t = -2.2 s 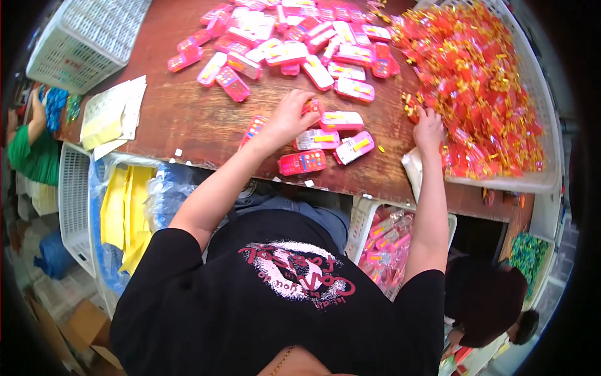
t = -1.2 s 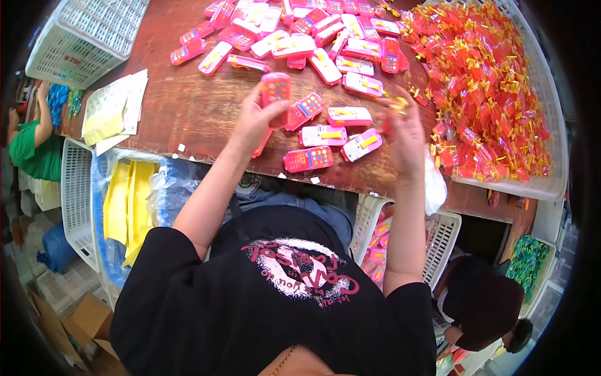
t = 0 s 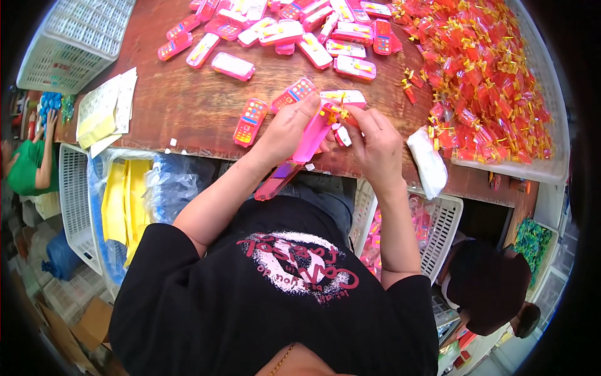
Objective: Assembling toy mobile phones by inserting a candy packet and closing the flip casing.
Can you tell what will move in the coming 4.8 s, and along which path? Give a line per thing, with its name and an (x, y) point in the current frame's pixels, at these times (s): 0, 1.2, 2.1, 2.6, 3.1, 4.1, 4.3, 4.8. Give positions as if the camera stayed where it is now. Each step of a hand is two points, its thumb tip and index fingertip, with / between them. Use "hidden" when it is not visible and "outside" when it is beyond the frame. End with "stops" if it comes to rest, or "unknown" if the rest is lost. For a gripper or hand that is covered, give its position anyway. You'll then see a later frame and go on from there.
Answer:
pink toy flip phone: (311, 137) (310, 126) (305, 95) stops
pink toy flip phone: (233, 67) (233, 67) (242, 65) (304, 114) (309, 123) (325, 131) stops
red and yellow candy packet: hidden hidden (383, 88) (319, 97) (342, 105) (331, 122) (324, 117) (329, 116)
left hand: (314, 95)/(336, 112) (318, 106)/(327, 99) (236, 78)/(234, 55) (305, 119)/(309, 78) (301, 97)/(324, 96) (329, 131)/(338, 113) (326, 126)/(336, 110) (324, 124)/(340, 106)
right hand: (348, 123)/(349, 108) (327, 138)/(364, 98) (386, 94)/(384, 86) (321, 104)/(319, 87) (347, 115)/(347, 99) (337, 131)/(331, 115) (336, 135)/(337, 127) (336, 133)/(336, 125)

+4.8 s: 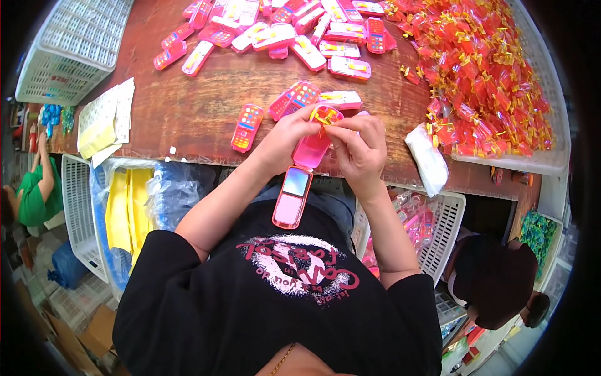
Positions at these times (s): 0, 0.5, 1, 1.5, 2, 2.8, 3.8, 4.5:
pink toy flip phone: (316, 137) (320, 128) (218, 108) (197, 102) stops
pink toy flip phone: (197, 57) (197, 57) (197, 57) (202, 59) (305, 118) (301, 137) (309, 130) (311, 139)
red and yellow candy packet: hidden hidden (411, 75) (400, 78) (331, 86) (333, 135) (330, 125) hidden
left hand: (320, 126)/(336, 108) (308, 100)/(329, 102) (229, 95)/(226, 90) (208, 68)/(194, 55) (305, 130)/(306, 92) (298, 106)/(320, 115) (308, 115)/(316, 122) (306, 110)/(324, 106)
right hand: (333, 135)/(331, 127) (314, 161)/(339, 124) (412, 84)/(416, 71) (400, 85)/(399, 77) (331, 95)/(325, 90) (335, 143)/(334, 135) (337, 133)/(336, 120) (312, 156)/(343, 113)

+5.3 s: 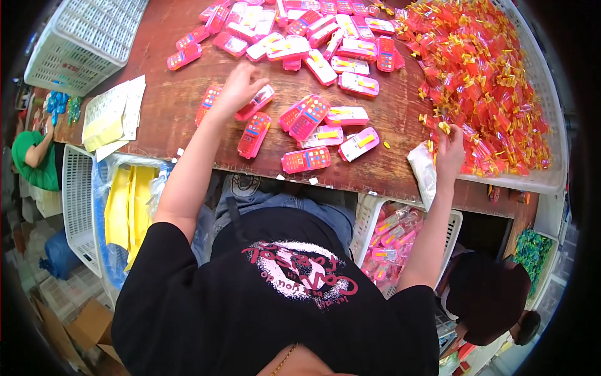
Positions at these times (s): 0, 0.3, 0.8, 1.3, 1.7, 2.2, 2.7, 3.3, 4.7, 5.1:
pink toy flip phone: (288, 49) (289, 46) (335, 138) (323, 139) (324, 146) (320, 153) (327, 140) (327, 154) (276, 106) (276, 106)
pink toy flip phone: (291, 64) (291, 64) (291, 64) (291, 64) (291, 64) (291, 64) (291, 64) (291, 64) (333, 102) (331, 153)
red and yellow candy packet: (441, 130) (399, 132) (368, 115) (368, 148) (365, 149) (353, 137) (347, 138) hidden hidden hidden
red and yellow candy packet: hidden hidden hidden hidden hidden hidden hidden hidden (383, 119) (356, 134)
left hand: (266, 79)/(260, 67) (280, 59)/(276, 37) (336, 150)/(343, 119) (326, 147)/(331, 124) (326, 136)/(334, 123) (316, 115)/(337, 144) (335, 137)/(328, 123) (328, 131)/(339, 129) (325, 121)/(324, 100) (324, 127)/(344, 130)
right hand: (439, 135)/(445, 127) (393, 135)/(397, 122) (360, 117)/(370, 103) (355, 154)/(377, 126) (358, 154)/(365, 136) (358, 148)/(358, 135) (357, 150)/(353, 133) (328, 170)/(357, 133) (374, 125)/(374, 110) (351, 141)/(351, 129)

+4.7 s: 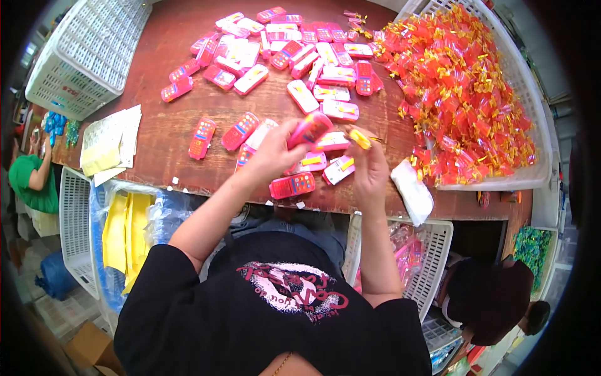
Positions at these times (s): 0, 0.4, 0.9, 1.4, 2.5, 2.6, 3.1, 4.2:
pink toy flip phone: (310, 130) (310, 176) (296, 166) (298, 184) (307, 168) (312, 168) (282, 130) (276, 119)
pink toy flip phone: (302, 97) (302, 97) (302, 97) (302, 97) (302, 97) (302, 97) (302, 97) (319, 138)
red and yellow candy packet: (360, 140) (335, 157) (349, 173) (331, 174) (309, 153) (315, 154) hidden hidden
red and yellow candy packet: hidden hidden hidden hidden hidden hidden (405, 108) (351, 144)
left hand: (307, 147)/(305, 127) (306, 153)/(324, 154) (291, 142)/(311, 147) (302, 161)/(317, 173) (305, 152)/(320, 145) (309, 151)/(324, 147) (288, 135)/(286, 123) (323, 137)/(320, 117)
right hand: (352, 147)/(351, 133) (331, 164)/(331, 152) (350, 180)/(347, 170) (342, 169)/(335, 170) (319, 211)/(312, 189) (309, 220)/(317, 190) (400, 114)/(402, 106) (343, 143)/(346, 129)

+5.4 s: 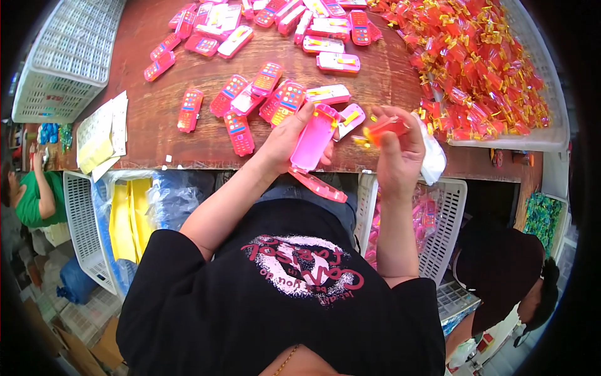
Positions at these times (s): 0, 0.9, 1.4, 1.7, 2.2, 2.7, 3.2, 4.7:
pink toy flip phone: (314, 138) (316, 128) (322, 142) (315, 140) (318, 133) (297, 100) (301, 116) hidden
pink toy flip phone: (338, 62) (338, 62) (338, 62) (338, 62) (338, 62) (338, 62) (345, 63) (320, 136)
red and yellow candy packet: (385, 131) (344, 128) (328, 123) (320, 121) hidden hidden hidden hidden
red and yellow candy packet: hidden hidden hidden hidden hidden (425, 110) (414, 85) (349, 121)
left hand: (304, 99)/(332, 130) (329, 126)/(324, 108) (330, 132)/(341, 117) (323, 121)/(336, 114) (320, 112)/(333, 110) (306, 94)/(300, 75) (350, 64)/(351, 58) (318, 108)/(336, 114)
right hand: (383, 132)/(385, 112) (350, 136)/(350, 118) (349, 138)/(341, 116) (339, 155)/(323, 141) (319, 155)/(354, 112) (428, 118)/(429, 108) (409, 86)/(412, 79) (357, 130)/(359, 116)

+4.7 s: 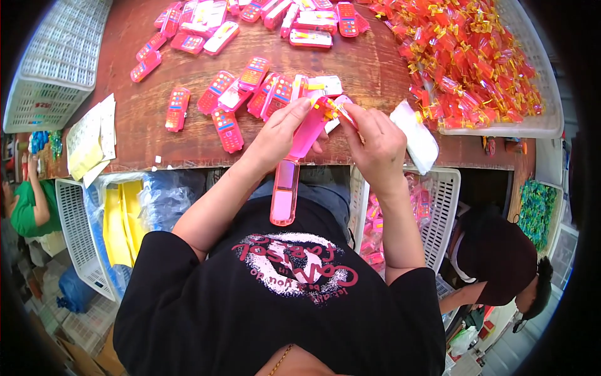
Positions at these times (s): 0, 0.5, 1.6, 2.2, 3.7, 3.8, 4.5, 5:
pink toy flip phone: (308, 129) (312, 112) (293, 106) (276, 76) (267, 49) stops
pink toy flip phone: (311, 39) (311, 39) (311, 39) (311, 39) (299, 110) (300, 120) (309, 112) (308, 115)
red and yellow candy packet: hidden hidden hidden (421, 93) (367, 118) (356, 121) (331, 104) (308, 97)
left hand: (305, 100)/(323, 106) (317, 112)/(319, 92) (298, 103)/(304, 96) (295, 48)/(290, 42) (288, 86)/(306, 87) (289, 87)/(316, 98) (311, 101)/(316, 95) (311, 94)/(321, 90)
right hand: (345, 121)/(347, 106) (342, 121)/(340, 100) (400, 123)/(398, 105) (415, 98)/(416, 86) (369, 126)/(365, 114) (357, 126)/(356, 113) (337, 127)/(336, 107) (316, 161)/(333, 126)

